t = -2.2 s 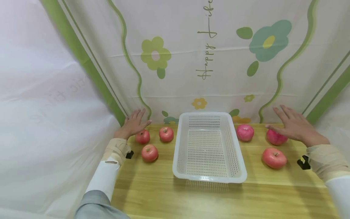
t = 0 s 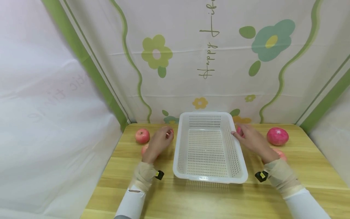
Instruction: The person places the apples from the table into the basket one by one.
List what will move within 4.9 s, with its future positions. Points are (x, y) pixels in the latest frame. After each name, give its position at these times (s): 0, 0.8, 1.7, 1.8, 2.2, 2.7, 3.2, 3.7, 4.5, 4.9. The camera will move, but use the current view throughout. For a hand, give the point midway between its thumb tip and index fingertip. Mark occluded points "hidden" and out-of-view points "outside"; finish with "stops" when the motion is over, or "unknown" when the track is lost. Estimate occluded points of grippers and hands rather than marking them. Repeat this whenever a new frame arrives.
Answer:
left hand: (173, 135) (181, 137) (177, 142) stops
right hand: (233, 130) (233, 131) (230, 134) (230, 134) (234, 138) (241, 127) (243, 125) (242, 128) stops

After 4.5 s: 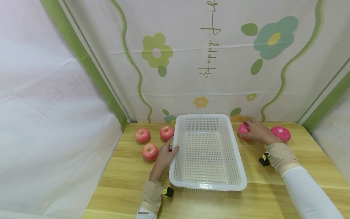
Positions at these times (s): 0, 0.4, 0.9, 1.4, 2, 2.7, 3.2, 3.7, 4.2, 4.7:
bright pink apple: (246, 131) (246, 131) (246, 130) (246, 128) (247, 125) (243, 118) (236, 116) (229, 116) (222, 117) (217, 120)
right hand: (244, 129) (243, 130) (243, 129) (244, 127) (245, 123) (240, 118) (233, 116) (226, 116) (219, 116) (214, 119)

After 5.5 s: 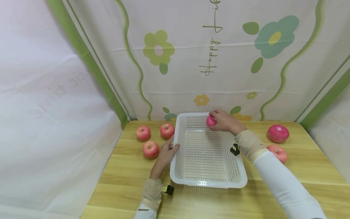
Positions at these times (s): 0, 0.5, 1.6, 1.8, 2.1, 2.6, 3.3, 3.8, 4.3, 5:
bright pink apple: (214, 122) (212, 124) (212, 130) stops
right hand: (211, 122) (210, 124) (210, 129) (210, 130) (210, 130) (210, 130) (211, 124) (217, 121) (230, 120) (254, 115)

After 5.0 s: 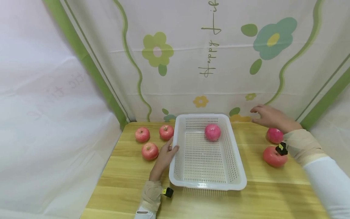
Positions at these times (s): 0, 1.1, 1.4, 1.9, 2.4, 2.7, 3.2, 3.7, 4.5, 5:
bright pink apple: (276, 134) (276, 134) (277, 134) (276, 134) (276, 134) (276, 134) (275, 132) (274, 129) (272, 125) (267, 121)
right hand: (253, 117) (272, 129) (275, 131) (276, 132) (276, 132) (276, 132) (274, 131) (274, 128) (271, 124) (265, 121)

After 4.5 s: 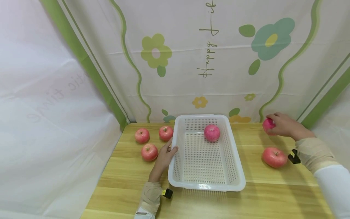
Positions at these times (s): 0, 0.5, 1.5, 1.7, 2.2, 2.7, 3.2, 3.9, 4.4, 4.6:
bright pink apple: (271, 125) (266, 122) (250, 118) (246, 117) (240, 116) (234, 115) (228, 115) (220, 116) (215, 117) (213, 117)
right hand: (271, 125) (264, 121) (247, 118) (244, 117) (237, 116) (231, 115) (225, 115) (217, 116) (212, 117) (210, 118)

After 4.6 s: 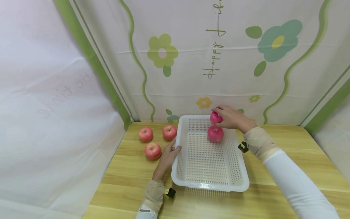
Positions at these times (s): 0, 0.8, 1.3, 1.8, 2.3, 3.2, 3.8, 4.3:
bright pink apple: (218, 117) (210, 121) (205, 123) (201, 124) (198, 126) (195, 129) (194, 131) (194, 133)
right hand: (215, 118) (207, 121) (201, 122) (198, 125) (195, 127) (192, 131) (191, 133) (191, 134)

